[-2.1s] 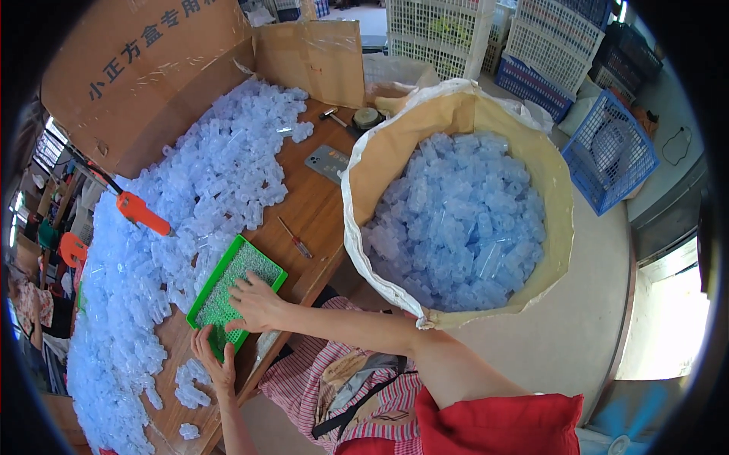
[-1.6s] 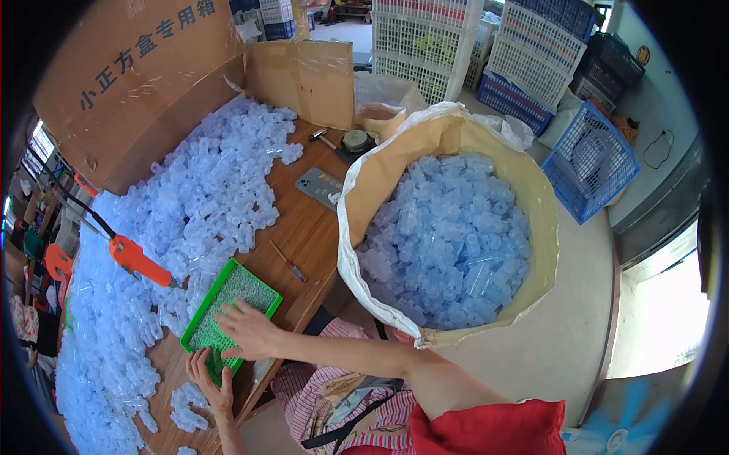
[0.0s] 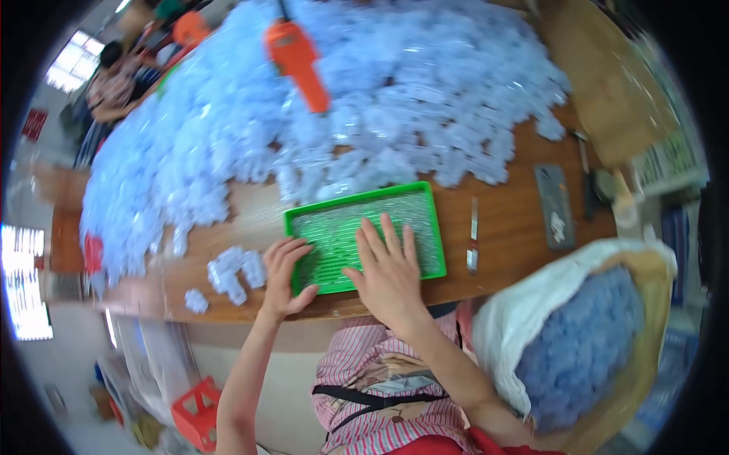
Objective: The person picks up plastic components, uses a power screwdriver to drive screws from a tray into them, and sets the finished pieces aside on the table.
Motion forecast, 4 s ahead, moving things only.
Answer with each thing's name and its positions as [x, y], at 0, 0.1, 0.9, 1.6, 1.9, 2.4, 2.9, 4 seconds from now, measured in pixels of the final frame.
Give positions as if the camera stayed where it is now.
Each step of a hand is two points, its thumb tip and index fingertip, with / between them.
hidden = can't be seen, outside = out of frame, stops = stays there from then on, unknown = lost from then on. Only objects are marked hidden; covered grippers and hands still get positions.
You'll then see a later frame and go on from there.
orange power screwdriver: [297, 63] [297, 63] [437, 154] [447, 185] [438, 203] [411, 217] [410, 227] [375, 224]
translucent blue plastic component: hidden hidden [204, 216] [204, 216] [218, 205] [235, 268] [282, 298] [349, 299]
left hand: [317, 287]/[305, 248] [317, 287]/[305, 249] [274, 284]/[270, 249] [197, 225]/[184, 213] [229, 215]/[207, 199] [213, 288]/[240, 236] [245, 285]/[304, 278] [314, 288]/[360, 282]
right hand: [348, 265]/[369, 230] [350, 272]/[369, 237] [395, 174]/[432, 113] [403, 164]/[399, 164] [393, 185]/[389, 186] [379, 206]/[373, 200] [378, 220]/[369, 208] [345, 235]/[330, 218]

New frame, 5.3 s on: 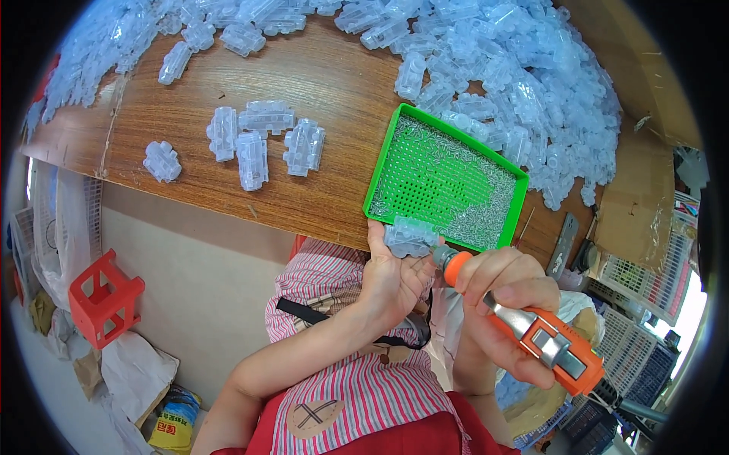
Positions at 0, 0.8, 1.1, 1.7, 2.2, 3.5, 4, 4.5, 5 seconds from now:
orange power screwdriver: [526, 326] [567, 290] [562, 241] [545, 222] [533, 215] [504, 327] [491, 325] [582, 251] [575, 252]
translucent blue plastic component: [411, 238] [412, 250] [442, 285] [411, 252] [412, 245] [415, 239] [416, 239] [373, 218] [343, 133]
left hand: [370, 217]/[420, 223] [377, 219]/[425, 236] [446, 274]/[452, 235] [370, 203]/[433, 241] [379, 220]/[431, 238] [382, 219]/[433, 233] [387, 219]/[433, 227] [396, 235]/[369, 180] [335, 113]/[323, 108]
right hand: [537, 407]/[505, 293] [602, 364]/[573, 254] [599, 285]/[545, 204] [571, 251]/[515, 185] [557, 236]/[501, 180] [492, 405]/[475, 293] [471, 404]/[456, 292] [624, 284]/[569, 214] [598, 279]/[550, 213]

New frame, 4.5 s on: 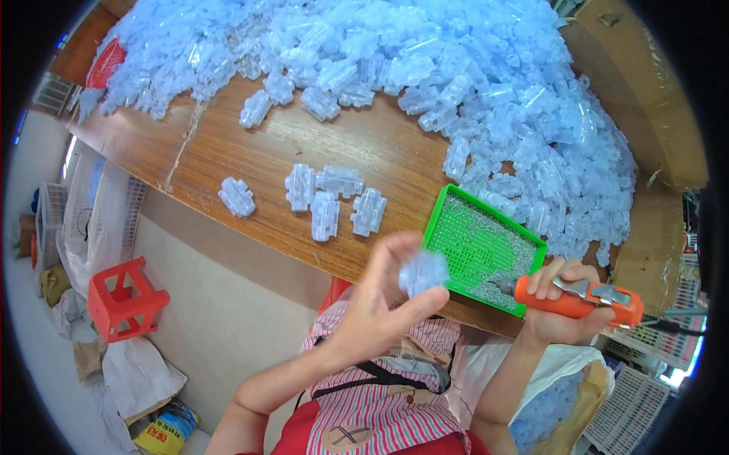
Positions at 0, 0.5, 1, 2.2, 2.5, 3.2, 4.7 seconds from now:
orange power screwdriver: [578, 300] [573, 302] [567, 299] [568, 301] [562, 297] [543, 279] [508, 359]
translucent blue plastic component: [423, 274] [399, 204] [390, 198] stops
translucent blue plastic component: [457, 157] [457, 157] [455, 151] [450, 288] [443, 301] [447, 293] [442, 294]
left hand: [438, 288]/[419, 245] [393, 186]/[383, 180] [460, 164]/[442, 135] [433, 252]/[465, 271] [418, 276]/[457, 299] [421, 274]/[456, 289] [416, 279]/[450, 289]
right hand: [613, 322]/[568, 272] [591, 321]/[555, 273] [583, 316]/[543, 270] [583, 314]/[544, 271] [578, 316]/[538, 269] [564, 297]/[521, 253] [494, 423]/[490, 334]

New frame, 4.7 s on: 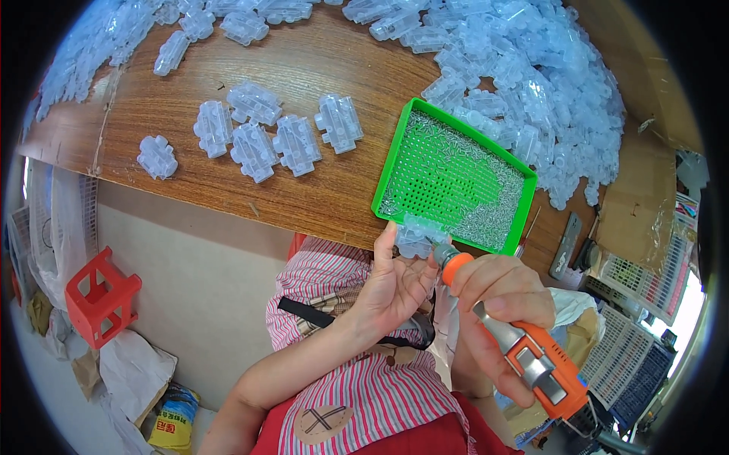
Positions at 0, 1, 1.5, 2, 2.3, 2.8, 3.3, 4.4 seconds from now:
orange power screwdriver: [518, 339] [572, 284] [594, 229] [586, 237] [586, 237] [583, 239] [574, 243] [585, 245]
translucent blue plastic component: [339, 123] [339, 123] [339, 123] [339, 123] [339, 123] [305, 136] [301, 145] [301, 145]
translucent blue plastic component: [420, 238] [424, 239] [410, 276] [373, 79] [355, 17] [355, 17] [341, 27] [451, 254]
left hand: [386, 221]/[430, 230] [388, 220]/[433, 232] [349, 251]/[431, 244] [272, 79]/[242, 85] [333, 97]/[287, 56] [320, 148]/[314, 114] [353, 50]/[316, 25] [416, 224]/[419, 206]
right hand: [499, 418]/[495, 305] [616, 348]/[568, 255] [621, 235]/[574, 193] [605, 240]/[565, 202] [604, 240]/[565, 202] [599, 239]/[563, 203] [588, 243]/[555, 211] [603, 251]/[558, 206]

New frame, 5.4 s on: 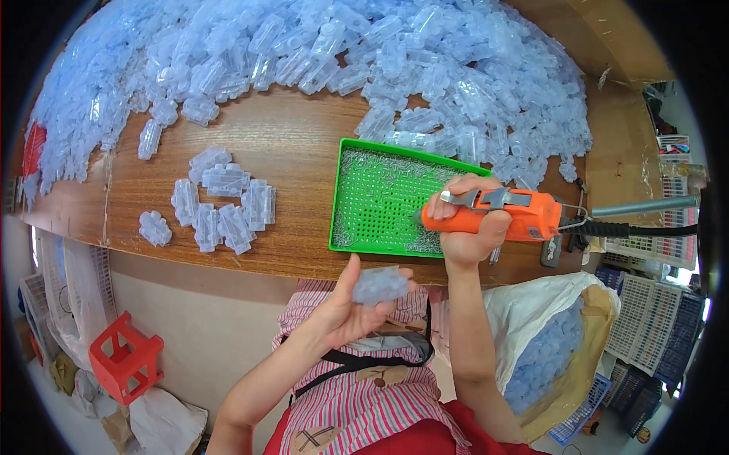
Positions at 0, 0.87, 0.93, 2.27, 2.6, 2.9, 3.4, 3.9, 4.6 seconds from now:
orange power screwdriver: [492, 214] [510, 241] [524, 259] [429, 337] [416, 330] [463, 296] [528, 165] [543, 69] [543, 69]
translucent blue plastic component: [379, 286] [392, 258] [392, 258] [391, 259] [394, 259] [393, 259] [396, 301] [445, 295] [438, 316]
left hand: [350, 255]/[407, 270] [353, 237]/[409, 247] [350, 238]/[406, 247] [353, 247]/[407, 247] [363, 243]/[407, 245] [361, 241]/[407, 245] [354, 321]/[413, 271] [408, 341]/[419, 260] [415, 326]/[425, 297]
right hand: [508, 221]/[455, 187] [548, 279]/[485, 208] [571, 313]/[506, 228] [445, 420]/[423, 312] [436, 418]/[410, 310] [485, 374]/[432, 261] [479, 186]/[528, 154] [429, 322]/[460, 270] [432, 344]/[455, 301]

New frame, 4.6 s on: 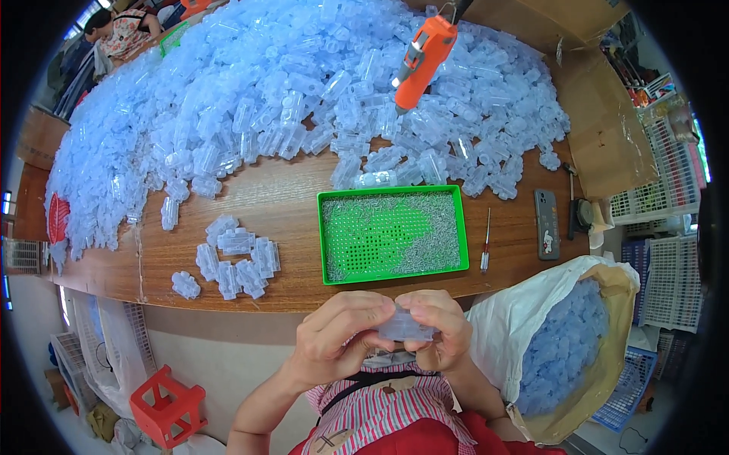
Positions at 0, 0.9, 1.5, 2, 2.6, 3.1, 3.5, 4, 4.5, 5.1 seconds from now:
translucent blue plastic component: [403, 325] [361, 272] [364, 280] [360, 291] [292, 263] [276, 243] [274, 271] hidden hidden hidden
left hand: [389, 337]/[386, 311] [343, 289]/[345, 267] [360, 308]/[350, 292] [356, 316]/[341, 257] [300, 280]/[275, 247] [295, 270]/[270, 234] [266, 246]/[245, 221] [325, 280]/[331, 261] [327, 294]/[340, 281] [319, 311]/[340, 314]
right hand: [401, 350]/[415, 311] [372, 301]/[388, 239] [382, 298]/[372, 256] [370, 311]/[367, 268] [404, 281]/[411, 269] [409, 275]/[416, 270] [396, 277]/[406, 273] [382, 272]/[400, 250] [402, 293]/[413, 288] [424, 340]/[426, 337]

